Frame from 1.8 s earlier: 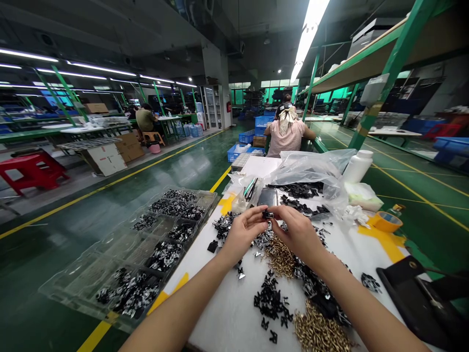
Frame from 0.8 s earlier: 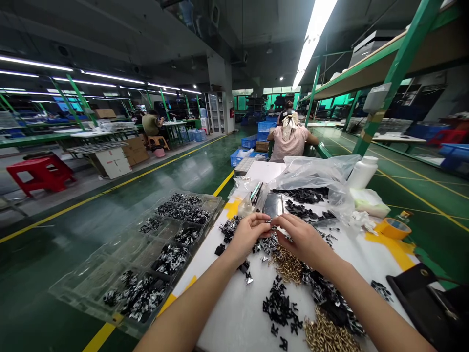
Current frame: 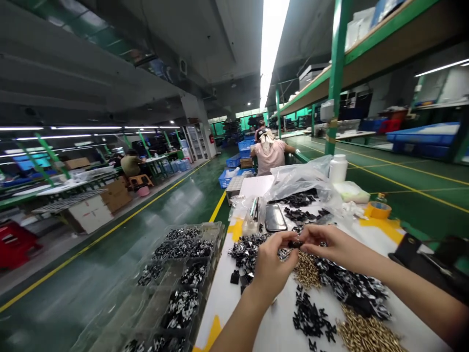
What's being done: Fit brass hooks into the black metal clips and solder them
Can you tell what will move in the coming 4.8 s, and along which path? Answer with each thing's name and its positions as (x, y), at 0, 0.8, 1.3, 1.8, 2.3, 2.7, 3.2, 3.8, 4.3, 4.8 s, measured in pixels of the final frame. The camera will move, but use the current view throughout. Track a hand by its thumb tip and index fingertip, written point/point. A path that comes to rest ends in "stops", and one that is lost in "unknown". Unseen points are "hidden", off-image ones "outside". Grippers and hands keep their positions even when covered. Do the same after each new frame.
small black metal clip: (295, 244) (312, 256) (308, 253) (305, 253) (294, 248) (299, 252) stops
blue-handled soldering iron: (450, 270) (450, 270) (450, 270) (429, 262) (398, 250) (379, 245) (365, 243) (364, 241) (370, 245) (367, 245)
left hand: (297, 251)/(299, 237) (316, 262)/(317, 252) (311, 256)/(309, 247) (307, 255)/(305, 247) (295, 254)/(295, 244) (300, 257)/(301, 247) stops
right hand: (302, 248)/(302, 249) (446, 266)/(425, 258) outside/(464, 301) unknown

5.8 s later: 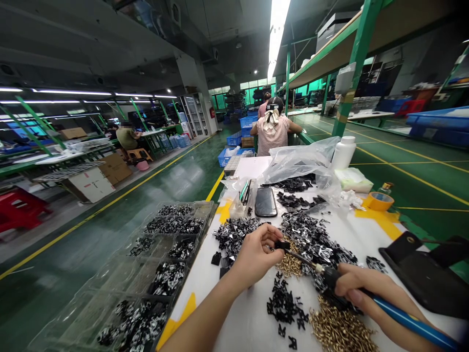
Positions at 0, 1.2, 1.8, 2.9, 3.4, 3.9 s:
small black metal clip: (282, 245) (280, 243) (281, 243) (276, 236) (273, 234) (272, 235)
blue-handled soldering iron: (363, 294) (365, 296) (366, 296) outside outside hidden
left hand: (282, 254)/(283, 242) (282, 249)/(280, 240) (284, 248)/(284, 240) (282, 238)/(283, 234) (279, 235)/(280, 229) (282, 240)/(279, 235)
right hand: (349, 287)/(340, 298) (350, 289)/(341, 301) (348, 286)/(341, 299) outside (468, 322)/(452, 299) (385, 258)/(383, 244)

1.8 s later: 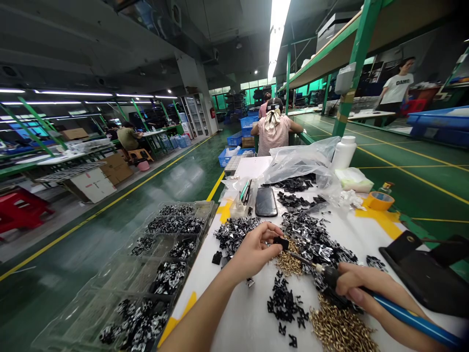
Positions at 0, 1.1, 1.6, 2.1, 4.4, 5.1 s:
small black metal clip: (281, 242) (276, 235) (273, 233) (272, 234) (277, 240) (264, 223)
blue-handled soldering iron: (364, 293) outside outside hidden (468, 306) (468, 306)
left hand: (284, 247)/(284, 239) (282, 238)/(283, 234) (279, 235)/(280, 229) (282, 239)/(279, 234) (285, 247)/(288, 241) (271, 230)/(268, 220)
right hand: (347, 285)/(341, 298) outside (468, 321)/(452, 297) (384, 257)/(383, 243) (272, 215)/(272, 210) (265, 222)/(267, 219)

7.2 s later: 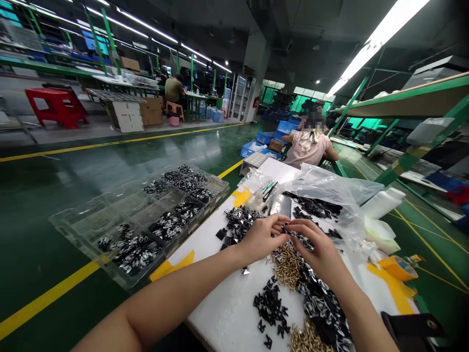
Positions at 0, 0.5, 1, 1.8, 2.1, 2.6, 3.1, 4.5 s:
right hand: (296, 238)/(287, 233) (295, 245)/(290, 234) (297, 247)/(294, 237) (299, 236)/(298, 230) (300, 236)/(299, 230) (302, 242)/(301, 237) (301, 241)/(301, 237) (297, 241)/(292, 230)

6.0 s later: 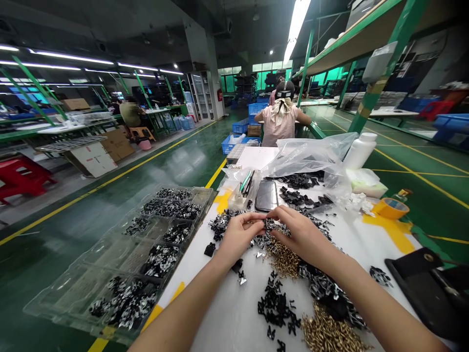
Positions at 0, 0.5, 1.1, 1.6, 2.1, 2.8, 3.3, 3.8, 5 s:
small black metal clip: (268, 225) (269, 226) (264, 239) (266, 227) (268, 222) (295, 261) (275, 241) (277, 237) (276, 234)
blue-handled soldering iron: hidden hidden hidden hidden outside outside hidden hidden (383, 313)
left hand: (266, 223)/(268, 216) (269, 225)/(269, 217) (268, 242)/(267, 231) (264, 229)/(266, 218) (264, 232)/(266, 214) (296, 270)/(312, 258) (276, 246)/(284, 230) (281, 241)/(280, 228) (277, 240)/(280, 228)
right hand: (276, 231)/(268, 222) (276, 229)/(267, 223) (271, 250)/(259, 232) (272, 235)/(264, 226) (280, 233)/(270, 228) outside/(444, 309) unknown

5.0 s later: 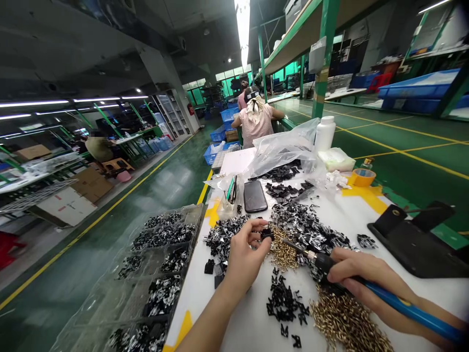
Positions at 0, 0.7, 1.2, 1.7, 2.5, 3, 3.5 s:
small black metal clip: (267, 234) (270, 239) (270, 239) (272, 240) (277, 244) stops
blue-handled soldering iron: (359, 282) (352, 279) (355, 274) (379, 272) (366, 275) (363, 273) hidden
left hand: (269, 239)/(269, 226) (271, 244)/(274, 230) (271, 243)/(274, 233) (271, 243)/(269, 233) (278, 250)/(278, 237) (279, 250)/(275, 241) (278, 250)/(273, 241)
right hand: (347, 276)/(334, 282) (338, 275)/(328, 284) (339, 269)/(330, 282) (340, 266)/(333, 278) (342, 275)/(337, 289) (342, 270)/(337, 284) unknown

